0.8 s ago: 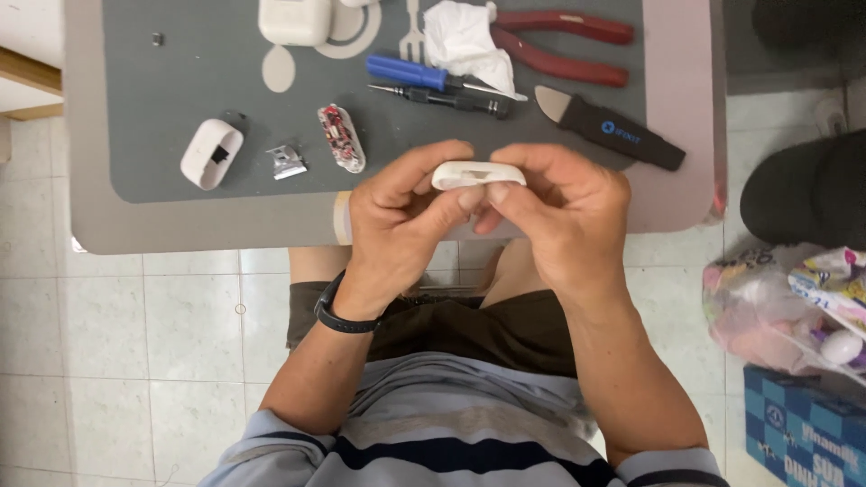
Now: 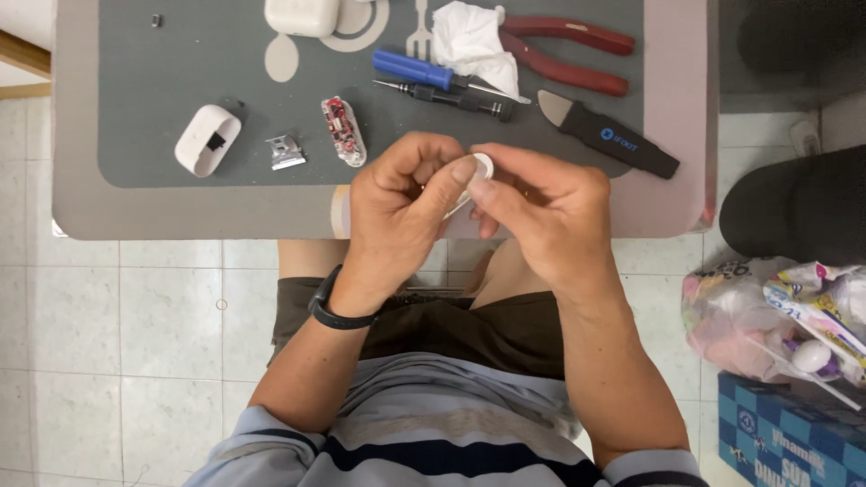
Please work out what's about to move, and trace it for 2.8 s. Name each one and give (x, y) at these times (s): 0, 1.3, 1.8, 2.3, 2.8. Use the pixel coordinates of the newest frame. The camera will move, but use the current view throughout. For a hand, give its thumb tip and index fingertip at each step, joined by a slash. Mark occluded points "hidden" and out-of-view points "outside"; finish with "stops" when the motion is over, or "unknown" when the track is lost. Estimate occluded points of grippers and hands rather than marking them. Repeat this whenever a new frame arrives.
white earbud case lid: (470, 183) (496, 203) (489, 170) (487, 173) (490, 182)
left hand: (467, 160)/(470, 155) (500, 211)/(501, 207) (480, 175)/(500, 198) (484, 173)/(486, 208) (497, 189)/(513, 200)
right hand: (474, 186)/(471, 160) (532, 181)/(495, 175) (525, 168)/(500, 133) (523, 167)/(498, 132) (515, 181)/(494, 150)

